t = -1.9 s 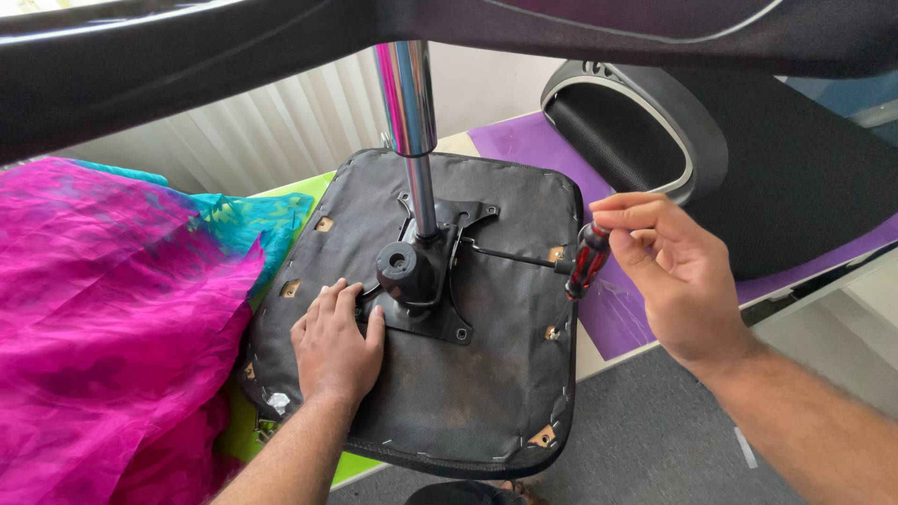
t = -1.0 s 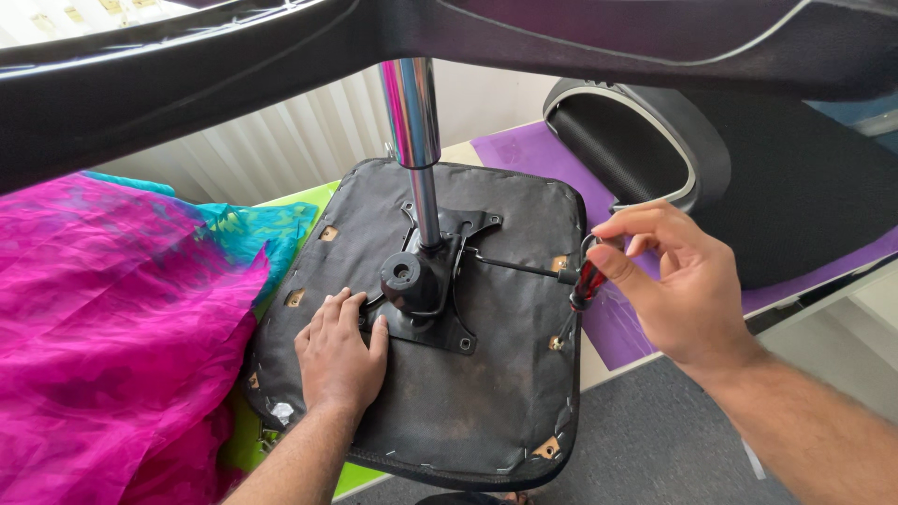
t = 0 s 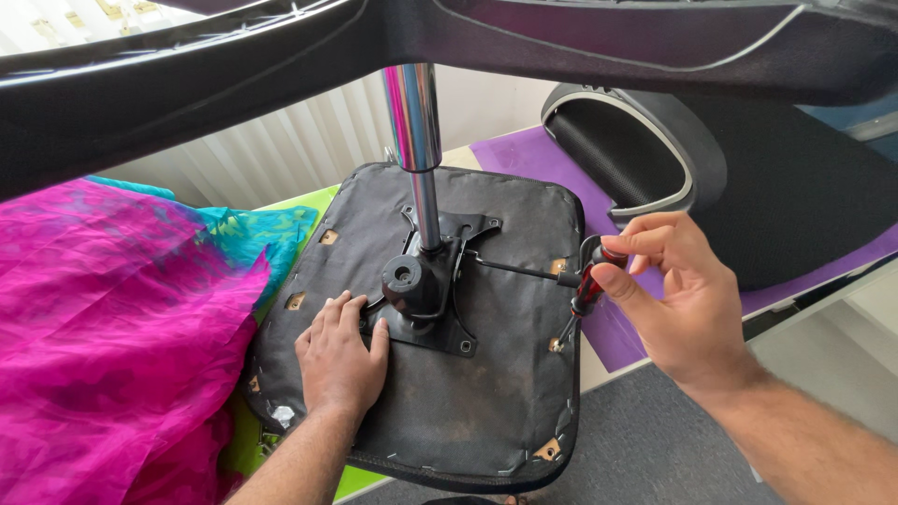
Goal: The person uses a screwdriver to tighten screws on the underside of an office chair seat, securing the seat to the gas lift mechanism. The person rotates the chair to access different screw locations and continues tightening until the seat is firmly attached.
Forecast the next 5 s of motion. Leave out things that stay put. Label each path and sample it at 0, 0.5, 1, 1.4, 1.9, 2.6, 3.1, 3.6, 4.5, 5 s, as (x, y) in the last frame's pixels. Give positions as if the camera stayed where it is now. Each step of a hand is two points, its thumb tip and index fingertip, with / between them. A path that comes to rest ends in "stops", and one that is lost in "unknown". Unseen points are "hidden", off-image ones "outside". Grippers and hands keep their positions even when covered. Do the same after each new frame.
left hand: (383, 324)/(359, 296) (383, 324)/(359, 297) (384, 325)/(360, 298) (384, 325)/(361, 299) (385, 324)/(362, 297) (385, 323)/(361, 296) (386, 324)/(362, 298) (385, 325)/(363, 298) (353, 296)/(345, 264) (443, 272)/(439, 250)
right hand: (600, 279)/(604, 252) (611, 268)/(610, 246) (609, 256)/(604, 230) (582, 271)/(594, 248) (591, 268)/(601, 255) (584, 266)/(590, 246) (614, 259)/(597, 237) (623, 255)/(616, 223) (602, 276)/(585, 241) (593, 276)/(591, 243)

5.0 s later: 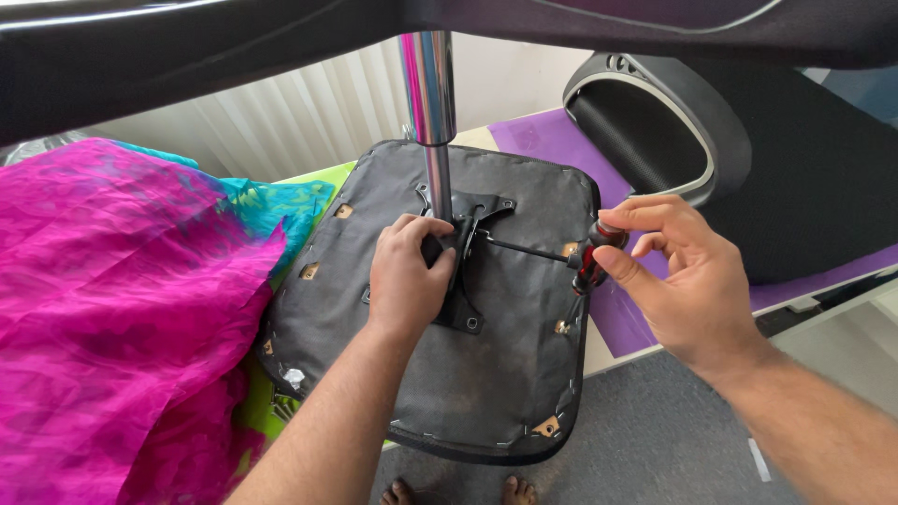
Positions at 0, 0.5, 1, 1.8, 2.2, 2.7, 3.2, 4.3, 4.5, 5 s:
right hand: (601, 259)/(600, 225) (585, 260)/(616, 227) (592, 258)/(580, 226) (617, 239)/(611, 229) (614, 234)/(607, 192) (603, 240)/(602, 208) (596, 244)/(594, 223) (594, 247)/(587, 225) (613, 234)/(596, 215) (609, 237)/(600, 204)

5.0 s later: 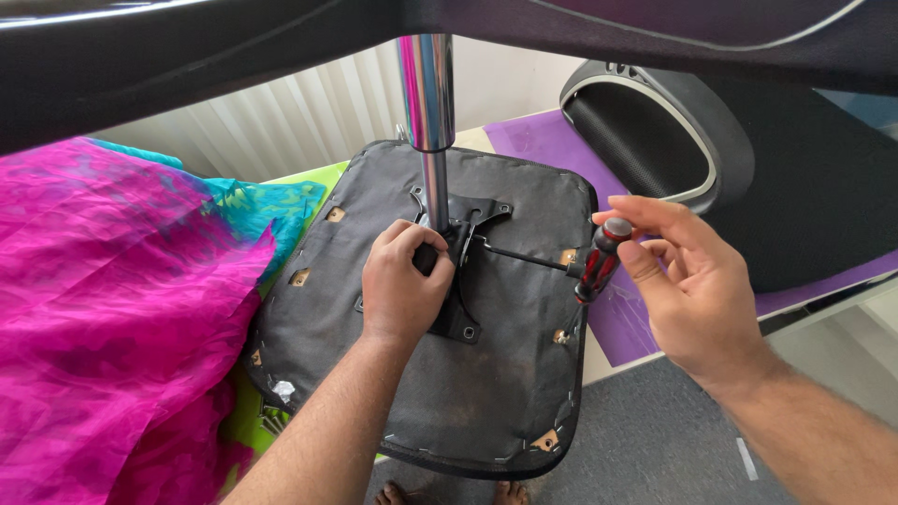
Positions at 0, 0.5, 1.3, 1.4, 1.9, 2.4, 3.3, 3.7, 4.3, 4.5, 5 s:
red and black screwdriver: (596, 271) (603, 271) (598, 278) (602, 280) (602, 283) (607, 286) (598, 270) (600, 276) (607, 279) (605, 272) (597, 271)
right hand: (621, 251)/(611, 216) (620, 244)/(612, 223) (607, 279)/(611, 238) (605, 274)/(616, 236) (610, 275)/(621, 242) (616, 278)/(629, 236) (621, 247)/(600, 218) (602, 260)/(608, 234) (611, 263)/(613, 232) (633, 250)/(620, 215) (619, 260)/(608, 221)

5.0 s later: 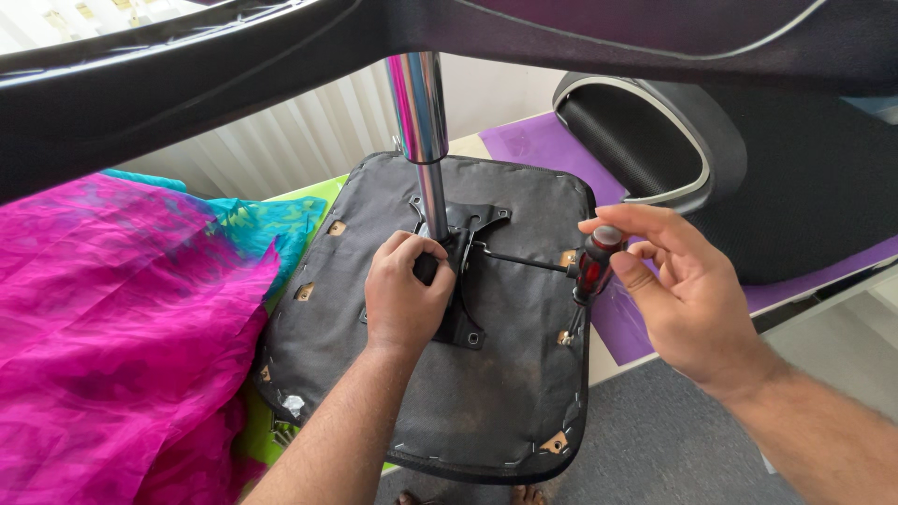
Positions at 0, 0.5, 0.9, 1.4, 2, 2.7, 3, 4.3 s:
red and black screwdriver: (591, 274) (591, 274) (597, 273) (593, 264) (594, 257) (602, 261) (602, 263) (613, 272)
left hand: (445, 262)/(440, 259) (446, 265)/(441, 261) (539, 304)/(532, 265) (598, 297)/(597, 269) (607, 287)/(602, 248) (610, 297)/(602, 264) (610, 300)/(604, 237) (569, 346)/(563, 334)
right hand: (612, 261)/(598, 224) (604, 265)/(592, 239) (620, 254)/(601, 238) (615, 244)/(587, 224) (611, 252)/(597, 219) (617, 259)/(599, 224) (623, 261)/(603, 234) (630, 263)/(616, 234)

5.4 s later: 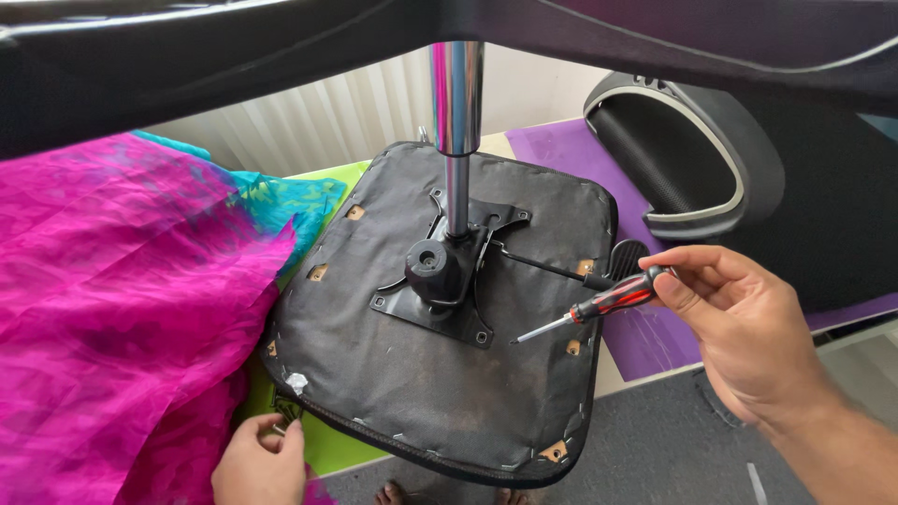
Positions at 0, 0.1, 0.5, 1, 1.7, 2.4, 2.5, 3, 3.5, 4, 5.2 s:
red and black screwdriver: (612, 299) (611, 298) (658, 271) (713, 278) hidden hidden hidden hidden hidden hidden hidden
office chair seat with gas lift and wheeled base: (448, 290) (448, 290) (448, 290) (439, 292) (433, 291) (431, 300) (431, 300) (430, 292) (444, 290) (439, 295) (450, 252)
left hand: (298, 431)/(277, 423) (301, 433)/(272, 421) (337, 423)/(296, 418) (377, 410)/(307, 408) (374, 400)/(328, 388) (360, 393)/(326, 382) (361, 394)/(327, 382) (361, 400)/(326, 386) (363, 397)/(301, 396) (351, 405)/(310, 387) (305, 271)/(279, 251)
right hand: (663, 281)/(650, 263) (661, 279)/(650, 263) (736, 244)/(716, 230) (654, 199)/(656, 201) (522, 266)/(537, 259) (527, 283)/(545, 277) (527, 284)/(545, 277) (514, 267)/(535, 272) (547, 201)/(567, 166) (548, 219)/(577, 196) (585, 243)/(646, 249)

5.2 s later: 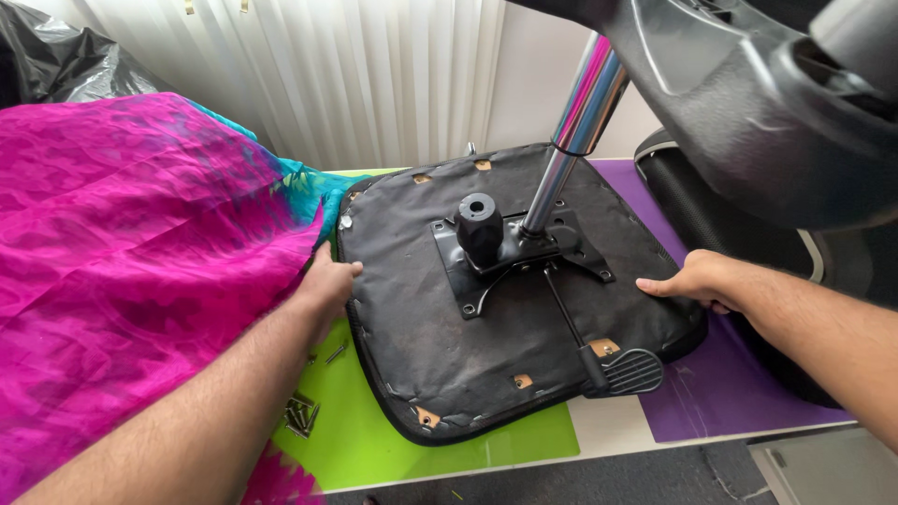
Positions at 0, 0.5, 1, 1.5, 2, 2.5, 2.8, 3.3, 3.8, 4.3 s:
left hand: (361, 270)/(331, 244) (394, 293)/(379, 256) (468, 404)/(430, 292) (399, 374)/(416, 272) (396, 374)/(427, 288) (398, 373)/(428, 290) (401, 373)/(430, 290) (402, 368)/(431, 287) (395, 364)/(422, 287) (478, 400)/(415, 287)
right hand: (639, 287)/(699, 303) (639, 269)/(663, 264) (617, 299)/(658, 243) (598, 331)/(665, 277) (598, 337)/(665, 284) (600, 337)/(668, 283) (603, 333)/(671, 280) (601, 332)/(667, 285) (603, 333)/(664, 271) (598, 334)/(652, 265)

